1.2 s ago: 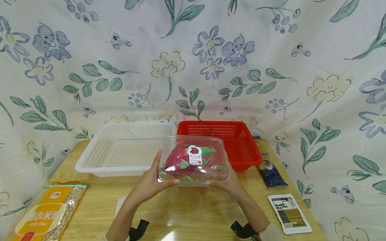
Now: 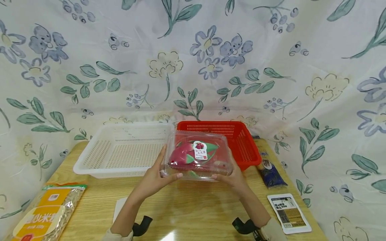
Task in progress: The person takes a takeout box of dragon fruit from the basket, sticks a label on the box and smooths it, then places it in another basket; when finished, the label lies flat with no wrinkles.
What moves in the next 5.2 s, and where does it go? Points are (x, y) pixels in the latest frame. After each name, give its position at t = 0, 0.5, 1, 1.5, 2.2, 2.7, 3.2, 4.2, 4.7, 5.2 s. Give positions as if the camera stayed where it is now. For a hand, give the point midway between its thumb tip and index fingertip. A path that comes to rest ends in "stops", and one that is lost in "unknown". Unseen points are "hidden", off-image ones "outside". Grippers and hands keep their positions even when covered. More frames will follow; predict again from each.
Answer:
clear plastic box of dragon fruit: (197, 156) (199, 154) (202, 151) (206, 147) (209, 144) (209, 142) (210, 139) stops
left hand: (169, 159) (171, 158) (172, 159) (173, 163) (181, 157) stops
right hand: (215, 159) (217, 157) (219, 153) (223, 151) (226, 146) (225, 143) (226, 139) (223, 136) stops

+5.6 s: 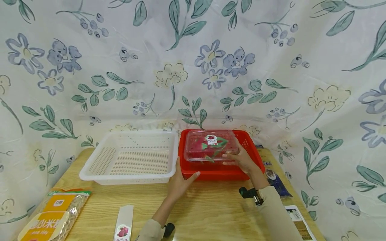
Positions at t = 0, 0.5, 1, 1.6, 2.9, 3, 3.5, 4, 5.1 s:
clear plastic box of dragon fruit: (211, 147) (211, 148) (209, 149) (210, 151) (210, 152) (210, 152) (210, 153) stops
right hand: (223, 144) (221, 145) (221, 146) (221, 147) (221, 147) (221, 147) (220, 149) (219, 153) (220, 159)

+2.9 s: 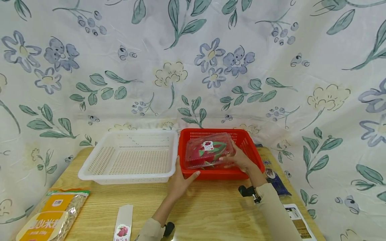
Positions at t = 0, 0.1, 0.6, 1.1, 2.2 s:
right hand: (220, 146) (220, 146) (219, 149) (219, 153) (220, 158)

